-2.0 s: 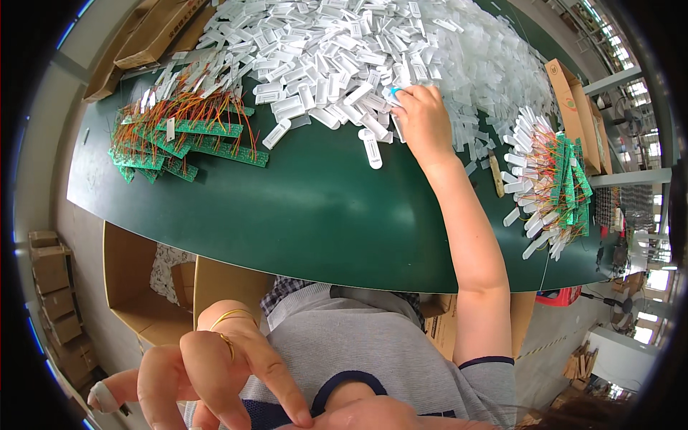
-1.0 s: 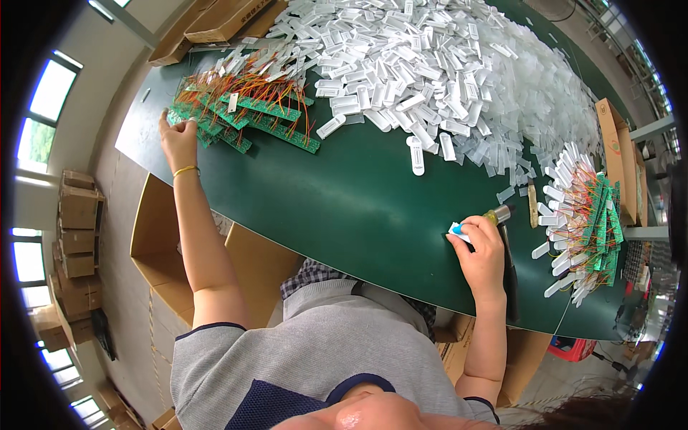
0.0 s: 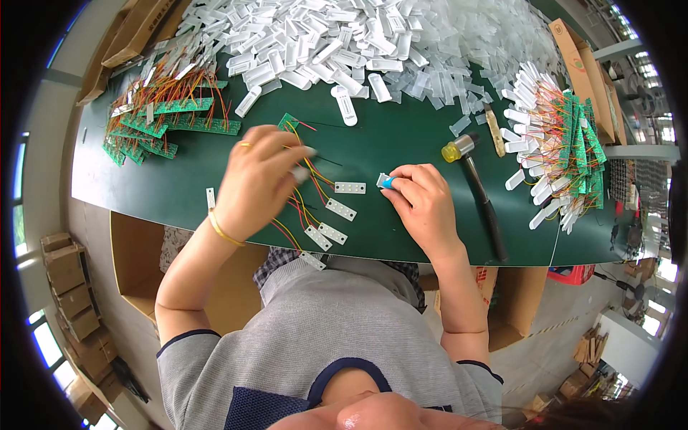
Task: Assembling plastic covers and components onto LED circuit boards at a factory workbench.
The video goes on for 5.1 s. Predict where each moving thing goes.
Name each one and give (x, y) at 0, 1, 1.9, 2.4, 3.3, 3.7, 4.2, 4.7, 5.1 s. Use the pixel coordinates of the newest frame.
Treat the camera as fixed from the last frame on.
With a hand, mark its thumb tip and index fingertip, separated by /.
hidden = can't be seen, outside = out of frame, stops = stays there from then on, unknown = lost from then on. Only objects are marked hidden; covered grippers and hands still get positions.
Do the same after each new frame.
green circuit board with wired LED strips: (269, 145) (287, 158) (283, 170) stops
clear plastic cover: hidden hidden hidden hidden (411, 108) (407, 152) (436, 152) (442, 242) hidden
left hand: (297, 175)/(308, 151) (362, 176)/(368, 167) (359, 186)/(379, 169) stops
right hand: (386, 191)/(391, 187) (400, 196)/(397, 187) (395, 189)/(390, 182) (417, 114)/(416, 99) (411, 115)/(419, 105) (418, 166)/(422, 154) (433, 169)/(443, 163) (462, 226)/(468, 211) (402, 157)/(397, 141)

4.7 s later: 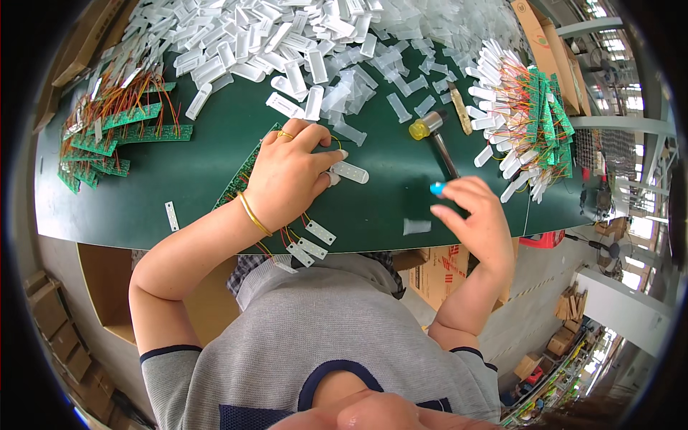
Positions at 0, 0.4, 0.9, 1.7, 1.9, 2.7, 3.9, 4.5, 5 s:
green circuit board with wired LED strips: (241, 175) (242, 176) (241, 176) (242, 173) (242, 171) (242, 172) (214, 156) (215, 165) (229, 169)
yellow-headed mallet: (447, 163) (447, 163) (447, 163) (447, 163) (447, 162) (408, 203) (453, 172) stops
white plastic housing: (350, 172) (352, 173) (350, 171) (347, 169) (349, 170) (349, 170) (311, 142) (327, 144) (327, 144)
white plastic housing: hidden hidden hidden hidden hidden hidden (334, 98) (318, 181) (329, 181)
clear plastic cover: (349, 132) (351, 135) (375, 145) (346, 169) (348, 169) (347, 168) (311, 140) (326, 143) (326, 143)
left hand: (324, 180)/(339, 158) (323, 180)/(338, 158) (324, 181)/(338, 156) (312, 178)/(336, 153) (315, 180)/(339, 154) (314, 180)/(337, 150) (280, 150)/(297, 119) (277, 202)/(287, 190) (302, 189)/(321, 166)
right hand: (435, 208)/(440, 192) (366, 143)/(359, 128) (378, 157)/(384, 148) (369, 178)/(376, 166) (440, 159)/(448, 146) (391, 201)/(394, 185) (342, 105)/(342, 95) (323, 194)/(330, 181) (343, 183)/(344, 172)

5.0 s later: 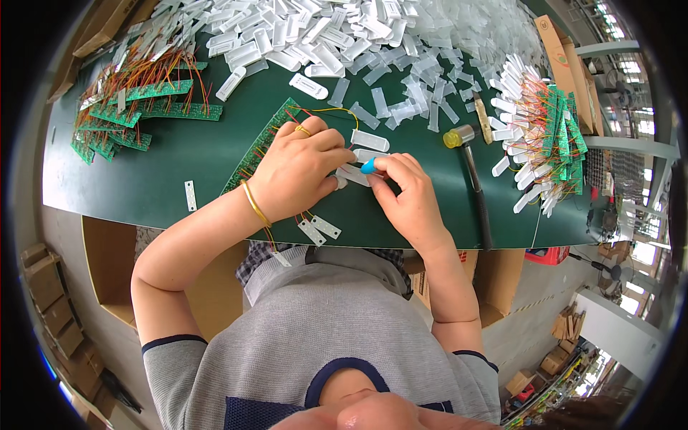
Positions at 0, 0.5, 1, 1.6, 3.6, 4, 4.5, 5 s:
yellow-headed mallet: (474, 177) (474, 177) (474, 177) (474, 177) (474, 177) (474, 177) (472, 176) (424, 182)
white plastic housing: (356, 175) (355, 168) (358, 168) (362, 170) (365, 164) (360, 162) (367, 165) (366, 164)
left hand: (328, 181)/(349, 160) (318, 163)/(321, 155) (320, 161)/(339, 149) (333, 178)/(347, 156) (336, 175)/(351, 147) stops
right hand: (368, 179)/(371, 168) (364, 182)/(356, 174) (368, 183)/(357, 172) (408, 128)/(408, 117) (389, 183)/(393, 173) (371, 172)/(368, 166) (456, 164)/(470, 153) (418, 184)/(421, 174)

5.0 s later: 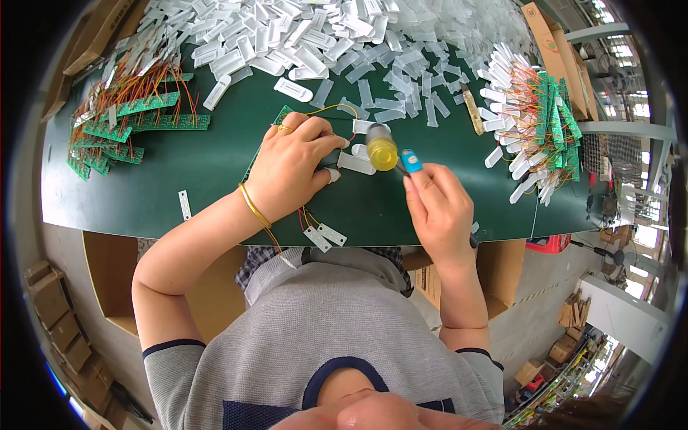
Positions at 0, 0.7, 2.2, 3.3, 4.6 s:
green circuit board with wired LED strips: (256, 159) (260, 156) (254, 160) (248, 150) (266, 141)
yellow-headed mallet: (414, 177) (450, 174) (407, 195) (476, 176) (476, 176)
white plastic housing: (356, 163) (350, 164) (350, 161) (364, 129) (364, 129)
white plastic housing: (362, 152) (362, 152) (362, 152) (364, 160) (364, 167)
clear plastic cover: (355, 163) (350, 163) (349, 161) (364, 129) (364, 129)
left hand: (326, 175)/(340, 144) (321, 180)/(343, 149) (325, 176)/(336, 147) (305, 215)/(325, 201) (332, 160)/(333, 151)
right hand: (409, 180)/(411, 170) (361, 175)/(358, 169) (401, 198)/(401, 185) (367, 183)/(371, 169) (368, 178)/(368, 171)

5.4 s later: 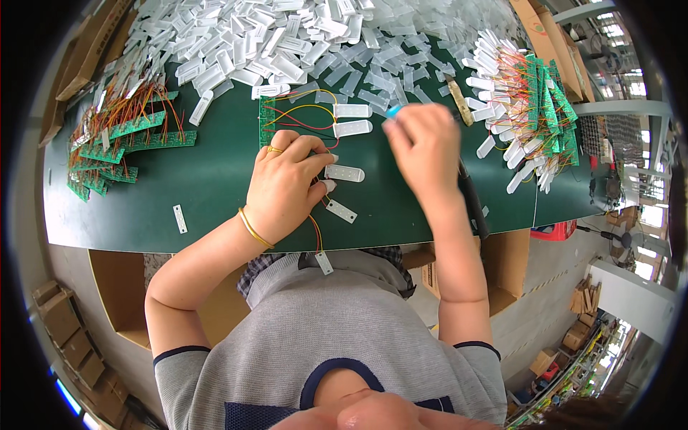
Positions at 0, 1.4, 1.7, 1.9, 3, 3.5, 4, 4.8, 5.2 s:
green circuit board with wired LED strips: (267, 140) (266, 142) (268, 141) (265, 144) (235, 133) (237, 148) (242, 151) (244, 150) (252, 148)
yellow-headed mallet: (467, 183) (467, 183) (458, 156) (417, 184) hidden (453, 161) stops
white plastic housing: (345, 173) (346, 167) (347, 167) (343, 168) (313, 142) (323, 124) stops
white plastic housing: hidden hidden hidden hidden (336, 27) (332, 143) (339, 162) stops
clear plastic cover: hidden (343, 167) (343, 168) (340, 169) (310, 142) (322, 124) stops
left hand: (321, 185)/(329, 161) (321, 191)/(328, 157) (323, 191)/(331, 156) (321, 193)/(328, 157) (295, 169)/(300, 134) (301, 195)/(315, 179) (310, 174)/(326, 151) (308, 170)/(323, 157) (315, 178)/(328, 155)
right hand: (391, 126)/(400, 117) (378, 163)/(384, 152) (445, 146)/(453, 129) (402, 176)/(405, 162) (341, 38)/(347, 23) (347, 151)/(349, 143) (351, 169)/(352, 155) (356, 178)/(351, 174) (354, 170)/(356, 163)

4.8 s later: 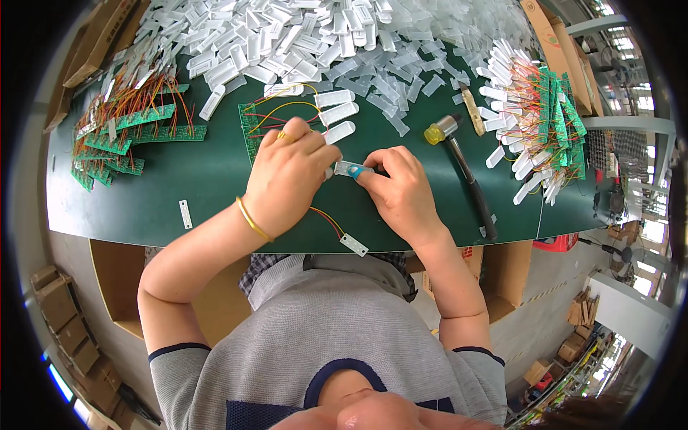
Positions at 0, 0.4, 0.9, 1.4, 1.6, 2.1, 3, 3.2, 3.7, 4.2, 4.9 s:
green circuit board with wired LED strips: (253, 148) (261, 147) (261, 147) (260, 148) (260, 148) (260, 147) (254, 144) (253, 144) (254, 149) (274, 180) (273, 166)
yellow-headed mallet: (464, 170) (464, 170) (464, 170) (464, 170) (464, 170) (465, 167) (437, 177) (460, 167) (460, 167) (460, 167) (406, 179)
white plastic housing: (351, 170) (350, 169) (355, 169) (351, 166) (350, 166) (358, 166) (354, 167) (352, 166) (346, 171) (351, 150) (351, 150)
clear plastic cover: (397, 124) (397, 124) (393, 154) (350, 165) (349, 166) (357, 166) (352, 167) (350, 166) (345, 171) (350, 150) (350, 150)
left hand: (317, 172)/(332, 159) (323, 180)/(338, 158) (330, 182)/(338, 156) (330, 181)/(338, 150) (329, 182)/(338, 149) (332, 182)/(339, 149) (328, 183)/(333, 149) (325, 182)/(331, 149) (315, 165)/(331, 153) (288, 151)/(297, 116) (262, 151)/(247, 105)
right hand: (365, 182)/(360, 178) (363, 174)/(366, 167) (397, 153)/(396, 145) (363, 172)/(365, 165) (360, 174)/(359, 169) (444, 150)/(457, 136) (422, 171)/(426, 161) (390, 165)/(399, 149) (354, 176)/(364, 165) (425, 149)/(437, 134) (395, 183)/(395, 169)

